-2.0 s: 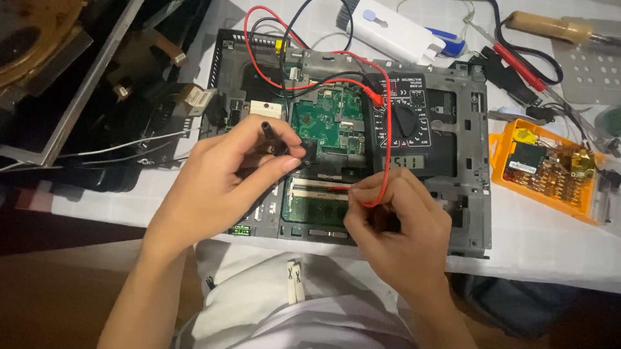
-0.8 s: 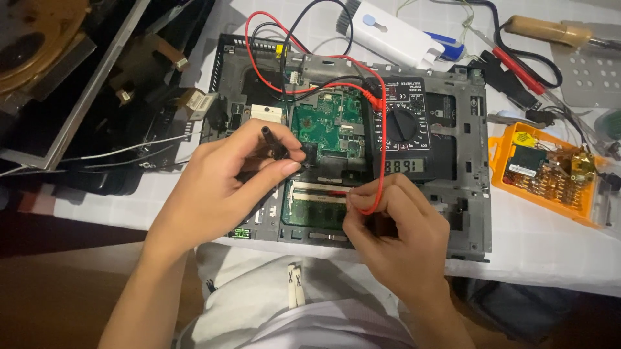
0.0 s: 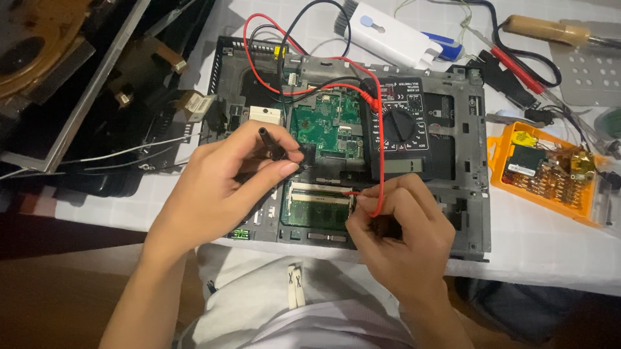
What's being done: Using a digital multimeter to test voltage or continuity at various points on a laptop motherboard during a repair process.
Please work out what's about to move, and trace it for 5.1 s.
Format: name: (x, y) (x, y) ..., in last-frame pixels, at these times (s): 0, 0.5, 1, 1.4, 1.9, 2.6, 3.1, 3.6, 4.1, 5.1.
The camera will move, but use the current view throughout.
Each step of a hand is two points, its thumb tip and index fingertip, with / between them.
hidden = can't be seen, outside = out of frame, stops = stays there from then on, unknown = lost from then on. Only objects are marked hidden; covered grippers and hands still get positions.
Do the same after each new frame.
red multimeter probe: (357, 194) (361, 195) (335, 69) (339, 75) (334, 83) (344, 69) (350, 65) (351, 74) stops
black multimeter probe: (275, 148) (273, 150) (271, 151) (258, 137) (235, 73) outside (292, 29) (298, 46) (297, 46) (314, 54)
left hand: (287, 164)/(289, 157) (284, 165)/(289, 159) (284, 168)/(289, 163) (272, 151)/(276, 139) (253, 86)/(263, 73) outside (312, 40)/(308, 38) (316, 66)/(307, 61) (313, 66)/(309, 57) (326, 82)/(326, 66)
right hand: (364, 201)/(370, 212) (369, 194)/(377, 192) (326, 84)/(335, 75) (324, 91)/(331, 84) (322, 103)/(324, 93) (336, 81)/(340, 76) (339, 82)/(342, 76) (342, 94)/(337, 81) (344, 92)/(338, 80) (345, 91)/(342, 79)

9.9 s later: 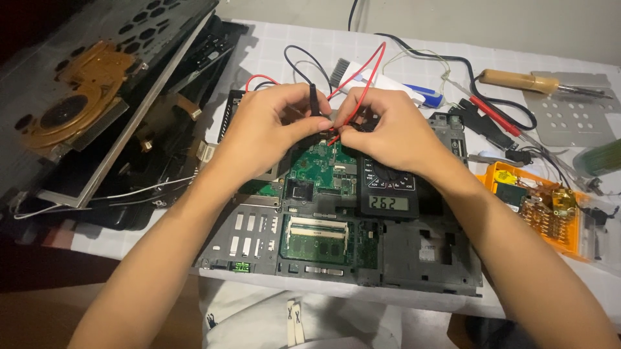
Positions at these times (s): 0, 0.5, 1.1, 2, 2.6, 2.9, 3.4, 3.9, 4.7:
black multimeter probe: (314, 104) (315, 104) (301, 85) (316, 104) stops
left hand: (325, 127)/(327, 113) (324, 127)/(326, 114) (324, 98)/(317, 104) (330, 124)/(328, 116) (325, 121)/(331, 103) stops
right hand: (338, 133)/(335, 124) (339, 134)/(336, 126) (348, 126)/(344, 121) (341, 130)/(339, 127) stops

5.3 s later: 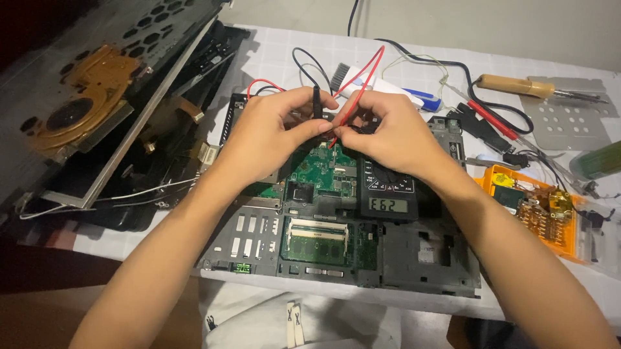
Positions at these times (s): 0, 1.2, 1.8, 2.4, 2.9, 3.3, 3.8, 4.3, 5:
black multimeter probe: (317, 107) (226, 111) (211, 128) (208, 126) (211, 129) stops
left hand: (329, 126)/(334, 111) (252, 131)/(250, 117) (226, 142)/(234, 134) (223, 141)/(226, 135) (225, 143)/(227, 138) stops

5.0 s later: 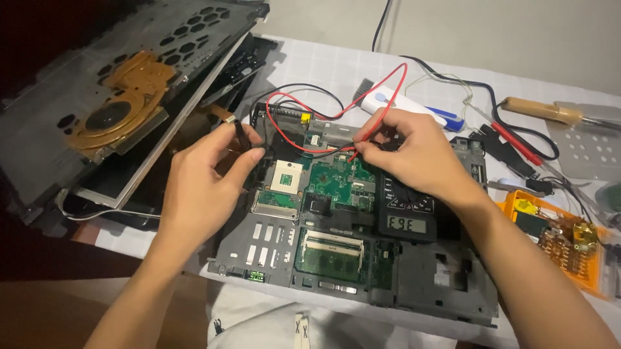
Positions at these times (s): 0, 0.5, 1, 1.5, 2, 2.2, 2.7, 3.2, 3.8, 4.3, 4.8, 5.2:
black multimeter probe: (243, 139) (244, 143) (245, 143) (241, 140) (250, 144) (270, 152) stops
left hand: (255, 153)/(256, 150) (257, 156)/(257, 156) (259, 154)/(254, 157) (255, 152)/(253, 154) (262, 154)/(265, 152) (284, 162)/(290, 156) (283, 164)/(286, 165) (284, 163)/(286, 163) (281, 162)/(284, 160) (286, 166)/(287, 166) (284, 165)/(287, 163) (282, 163)/(285, 161)

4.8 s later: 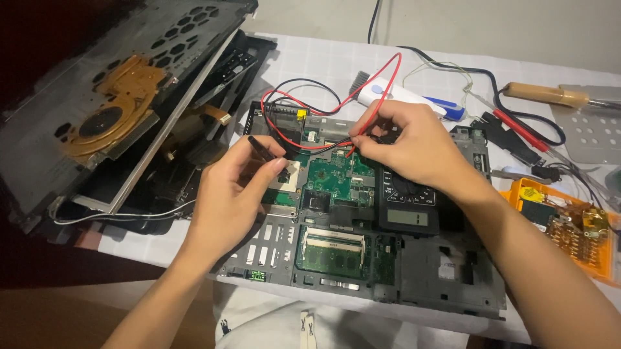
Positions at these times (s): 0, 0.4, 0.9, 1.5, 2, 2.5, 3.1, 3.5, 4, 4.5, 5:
left hand: (280, 163)/(283, 160) (277, 161)/(280, 158) (280, 163)/(282, 159) (279, 163)/(282, 158) (280, 162)/(284, 159) (271, 157)/(274, 150) (278, 162)/(279, 162) (271, 161)/(276, 155) (274, 161)/(279, 158) (267, 159)/(275, 157) (268, 160)/(271, 157)

